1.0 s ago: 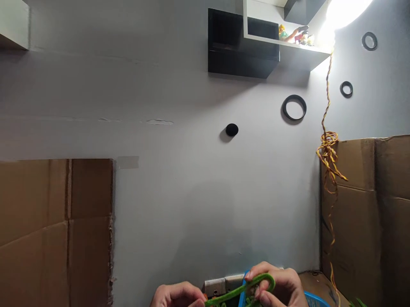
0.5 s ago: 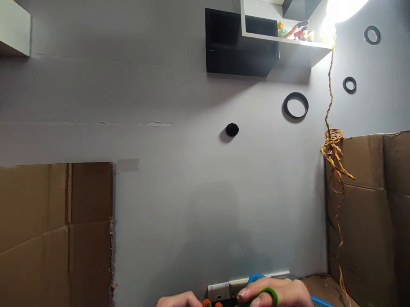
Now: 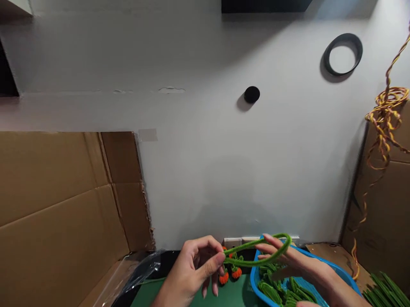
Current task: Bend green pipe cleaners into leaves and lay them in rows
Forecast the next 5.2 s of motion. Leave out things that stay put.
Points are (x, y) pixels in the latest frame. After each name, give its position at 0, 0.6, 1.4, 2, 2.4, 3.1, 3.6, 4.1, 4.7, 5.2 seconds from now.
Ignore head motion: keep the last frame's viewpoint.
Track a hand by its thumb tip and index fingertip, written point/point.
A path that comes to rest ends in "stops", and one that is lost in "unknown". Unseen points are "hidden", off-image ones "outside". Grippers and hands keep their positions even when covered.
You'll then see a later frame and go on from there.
folded green pipe cleaner: (258, 252) (265, 247) (261, 238) (255, 229) (256, 231) (250, 232) (254, 232) (251, 230) (256, 234) (254, 234)
left hand: (227, 251)/(222, 262) (236, 247)/(232, 260) (234, 245)/(226, 261) (229, 240)/(224, 238) (231, 235)/(227, 237) (224, 232)/(222, 234) (229, 234)/(227, 233) (225, 229)/(222, 233) (229, 231)/(225, 236) (228, 232)/(225, 238)
right hand: (297, 305)/(276, 242) (292, 245)/(283, 244) (287, 228)/(282, 229) (279, 220)/(281, 216) (283, 222)/(288, 230) (276, 227)/(277, 230) (279, 225)/(281, 227) (275, 230)/(275, 218) (271, 237)/(274, 224) (275, 240)/(277, 234)

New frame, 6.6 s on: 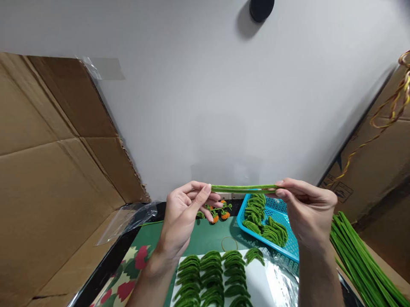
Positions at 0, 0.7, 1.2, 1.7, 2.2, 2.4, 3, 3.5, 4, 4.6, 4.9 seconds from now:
folded green pipe cleaner: (247, 188) (248, 193) (241, 183) (244, 181) (253, 183) (253, 184) (248, 176) (249, 181) (254, 184) (262, 184) (260, 185)
left hand: (215, 186)/(212, 192) (219, 189)/(215, 195) (212, 184)/(210, 189) (217, 191)/(217, 192) (223, 196)/(224, 196) (221, 196)/(222, 196) (224, 189)/(220, 192) (222, 188)/(217, 191) (228, 193)/(223, 198) (241, 200)/(237, 206) (235, 195)/(232, 203)
right hand: (273, 189)/(280, 184) (268, 197)/(270, 189) (272, 182)/(272, 174) (265, 173)/(262, 175) (274, 171)/(272, 171) (273, 173)/(272, 175) (268, 175)/(267, 176) (274, 176)/(271, 179) (263, 171)/(262, 173) (263, 168)/(246, 175) (271, 166)/(256, 163)

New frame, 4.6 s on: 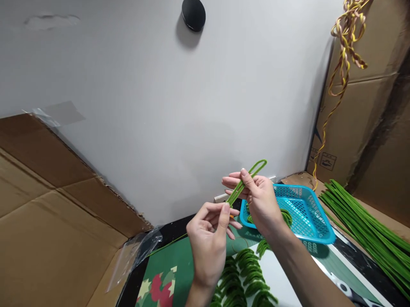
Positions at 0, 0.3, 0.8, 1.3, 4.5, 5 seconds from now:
folded green pipe cleaner: (245, 182) (243, 185) (246, 188) (269, 213) (239, 229) (231, 215)
left hand: (229, 204)/(229, 211) (222, 202)/(223, 210) (216, 202)/(216, 200) (213, 234)/(216, 208) (204, 231)/(201, 222) (188, 229)/(183, 223)
right hand: (240, 168)/(229, 178) (246, 164)/(236, 164) (231, 187)/(235, 190) (253, 205)/(247, 209) unknown

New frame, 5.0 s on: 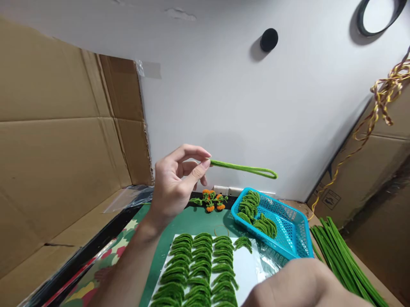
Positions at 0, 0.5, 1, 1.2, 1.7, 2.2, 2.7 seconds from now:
folded green pipe cleaner: (243, 168) (244, 164) (244, 172) (242, 175) (247, 178) (243, 181) (241, 187)
left hand: (212, 162)/(209, 158) (213, 161)/(208, 159) (211, 164)/(207, 161) (215, 165)/(211, 160) (225, 164)/(222, 162) (232, 165)/(234, 166) (233, 165)/(235, 167)

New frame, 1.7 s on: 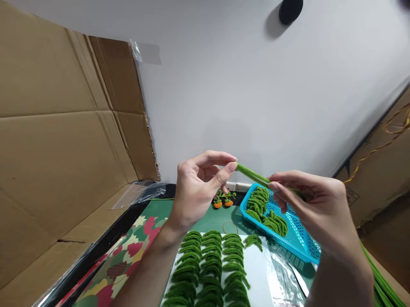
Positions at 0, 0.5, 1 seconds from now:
folded green pipe cleaner: (266, 182) (261, 185) (258, 192)
left hand: (240, 166)/(235, 162) (248, 167)/(249, 167) (250, 168)/(250, 169)
right hand: (271, 187)/(268, 187) (266, 191)/(263, 194) (257, 198)/(258, 206)

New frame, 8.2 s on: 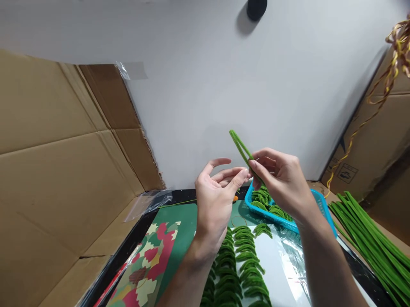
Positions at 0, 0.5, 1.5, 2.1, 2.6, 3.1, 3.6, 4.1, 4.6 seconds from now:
folded green pipe cleaner: (249, 159) (250, 154) (260, 168) (257, 175) (265, 162) (274, 155) (270, 161) (275, 162) (284, 157)
left hand: (253, 170)/(232, 161) (250, 171)/(241, 159) (237, 171)/(233, 156) (241, 161)/(244, 168) (234, 162)/(237, 171) (249, 167)/(253, 177) (249, 166)/(251, 182) (250, 169)/(253, 186) (257, 170)/(258, 186)
right hand: (247, 163)/(247, 166) (248, 161)/(251, 163) (261, 169)/(261, 174) (261, 177)/(256, 183) (275, 163)/(273, 164) (249, 151)/(244, 161) (266, 152)/(263, 161) (282, 146)/(274, 156) (265, 151)/(259, 163)

